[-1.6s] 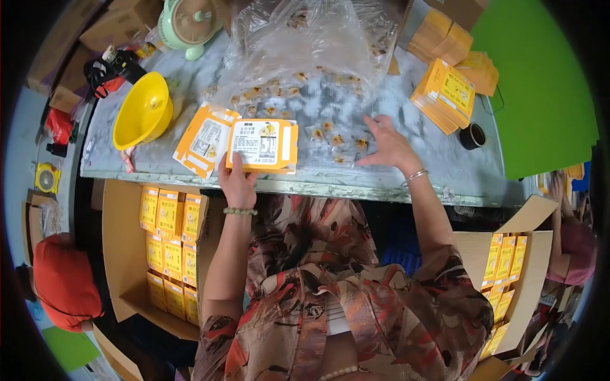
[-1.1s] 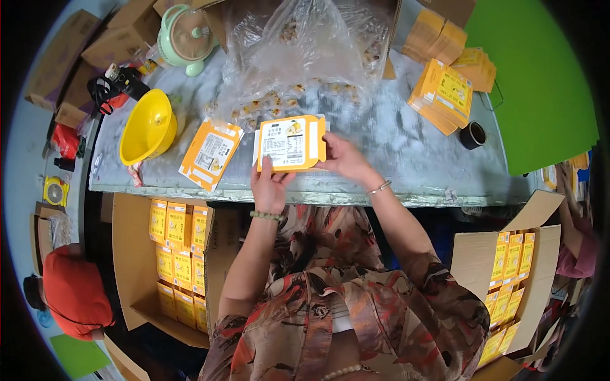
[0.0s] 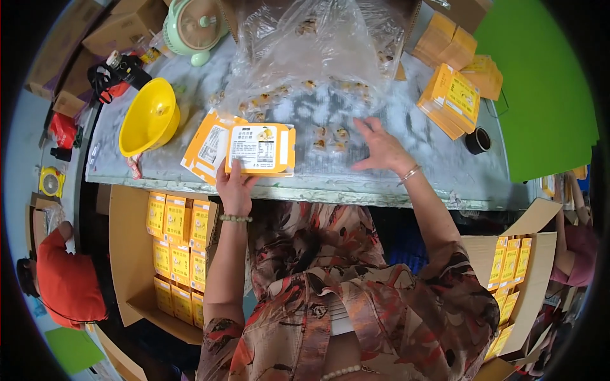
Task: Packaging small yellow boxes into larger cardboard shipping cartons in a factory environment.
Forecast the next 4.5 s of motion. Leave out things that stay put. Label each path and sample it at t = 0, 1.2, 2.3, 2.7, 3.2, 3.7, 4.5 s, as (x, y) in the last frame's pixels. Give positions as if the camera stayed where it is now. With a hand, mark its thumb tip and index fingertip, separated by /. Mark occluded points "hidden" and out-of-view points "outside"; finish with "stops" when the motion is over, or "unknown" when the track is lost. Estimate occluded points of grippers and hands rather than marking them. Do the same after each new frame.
small yellow box: (260, 149) (296, 233) (283, 233) (171, 229) (206, 222) (196, 225) (196, 225)
small yellow box: (210, 147) (210, 147) (210, 147) (210, 147) (210, 147) (212, 148) (226, 138)
left hand: (236, 161)/(235, 153) (279, 227)/(261, 202) (239, 211)/(276, 212) (169, 247)/(161, 249) (211, 245)/(213, 247) (188, 219)/(180, 218) (228, 172)/(212, 158)
right hand: (355, 166)/(354, 120) (322, 213)/(320, 186) (308, 256)/(287, 211) (286, 187)/(273, 154) (317, 187)/(310, 172) (230, 153)/(227, 149) (231, 116)/(235, 106)

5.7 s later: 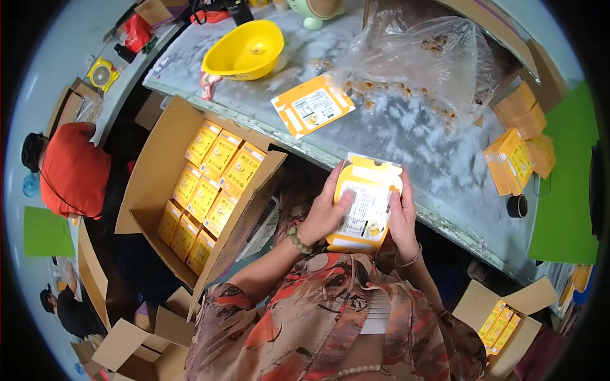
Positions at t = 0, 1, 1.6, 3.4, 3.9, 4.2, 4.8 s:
small yellow box: (364, 204) (343, 208) (352, 185) (391, 134) (334, 149) (332, 137) (338, 133)
handful of wrapped candies: hidden hidden hidden hidden hidden (402, 147) (410, 163)
left hand: (352, 192)/(343, 166) (327, 202)/(330, 185) (337, 201)/(334, 164) (373, 128)/(370, 126) (305, 149)/(312, 145) (304, 138)/(309, 133) (314, 134)/(315, 129)
right hand: (393, 190)/(401, 171) (368, 152)/(366, 144) (396, 149)/(401, 132) (405, 164)/(413, 141) (390, 101)/(396, 99) (401, 156)/(401, 130) (441, 163)/(440, 150)

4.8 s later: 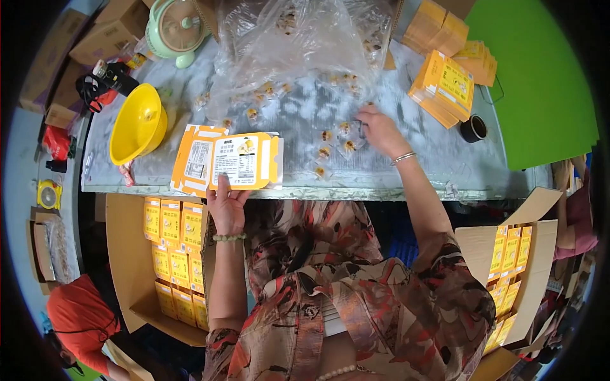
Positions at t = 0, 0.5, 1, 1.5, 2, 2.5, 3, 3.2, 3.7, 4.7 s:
small yellow box: (245, 161) (256, 157) (266, 161) (278, 143) (306, 182) (294, 235) (298, 252) (300, 251) (295, 220) (162, 259)
left hand: (221, 177)/(221, 170) (230, 171)/(232, 164) (244, 176)/(239, 172) (258, 162)/(256, 157) (270, 198)/(251, 161) (267, 229)/(266, 215) (278, 258)/(280, 247) (281, 259)/(281, 249) (237, 225)/(261, 224) (165, 276)/(165, 287)
right hand: (365, 130)/(357, 117) (351, 151)/(348, 121) (354, 155)/(345, 116) (313, 154)/(310, 129) (324, 157)/(306, 146) (314, 217)/(305, 194) (316, 252)/(308, 236) (317, 254)/(310, 237) (313, 254)/(302, 196) (308, 177)/(301, 160)

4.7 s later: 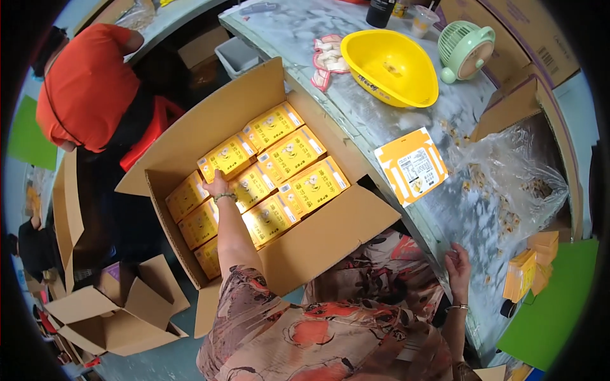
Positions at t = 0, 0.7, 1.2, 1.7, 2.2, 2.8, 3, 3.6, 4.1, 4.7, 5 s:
small yellow box: (412, 166) (415, 166) (428, 179) (430, 287) (457, 282) (444, 294) (443, 295) (433, 296) (417, 228) (448, 204) (436, 202)
left hand: (211, 174)/(196, 181) (395, 189)/(400, 157) (400, 189)/(399, 155) (431, 257)/(434, 250) (445, 277)/(446, 263) (439, 259)/(436, 253) (435, 264)/(433, 261) (423, 282)/(425, 275) (397, 209)/(397, 200) (428, 182)/(426, 179) (411, 181)/(415, 180)
right hand: (447, 257)/(453, 242) (421, 162)/(427, 142) (441, 172)/(449, 166) (446, 280)/(451, 274) (474, 283)/(477, 274) (457, 288)/(451, 277) (457, 290)/(454, 276) (466, 276)/(477, 267) (463, 221)/(476, 214) (462, 217)/(465, 208) (493, 265)/(497, 260)

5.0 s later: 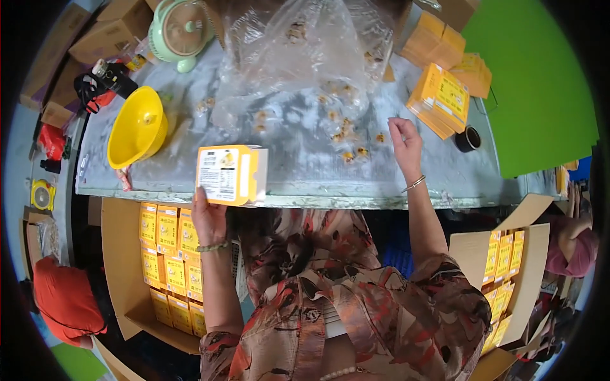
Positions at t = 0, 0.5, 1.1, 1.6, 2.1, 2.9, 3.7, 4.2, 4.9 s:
small yellow box: (231, 175) (241, 193) (230, 195) (224, 194) (266, 155) (284, 164) (200, 193) (237, 172) (282, 150)
handful of wrapped candies: (351, 141) (338, 164) (340, 163) (340, 163) hidden hidden hidden hidden hidden
left hand: (199, 188)/(206, 180) (206, 207)/(214, 198) (196, 212)/(203, 202) (192, 210)/(199, 203) (237, 167)/(235, 160) (254, 185)/(262, 175) (179, 222)/(186, 212) (215, 186)/(214, 182) (260, 197)/(260, 189)
right hand: (381, 135)/(382, 125) (333, 175)/(334, 150) (307, 142)/(300, 129) (366, 142)/(360, 123) unknown

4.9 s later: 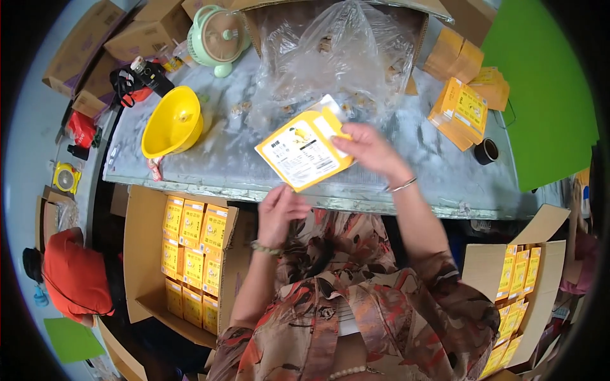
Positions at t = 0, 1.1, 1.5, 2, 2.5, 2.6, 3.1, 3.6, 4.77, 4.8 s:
small yellow box: (307, 147) (317, 251) (323, 242) (253, 246) (191, 268) (195, 267) hidden hidden hidden hidden
stack of flat yellow boxes: (458, 113) (458, 113) (458, 113) (458, 113) (458, 113) (458, 113) (458, 113) (450, 115) (402, 140) (404, 141)
left hand: (285, 192)/(285, 186) (297, 252)/(300, 235) (282, 240)/(282, 222) (227, 230)/(243, 210) (191, 283)/(193, 282) (195, 279)/(198, 278) (161, 228)/(158, 225) (422, 107)/(418, 107) (389, 131)/(394, 132) (389, 127)/(395, 129)
right hand: (334, 140)/(328, 144) (345, 244)/(335, 231) (339, 249)/(336, 211) (283, 269)/(252, 239) (319, 190)/(311, 173) (322, 191)/(316, 175) (405, 128)/(405, 126) (469, 114)/(475, 119) (415, 157)/(423, 156) (417, 158)/(425, 157)

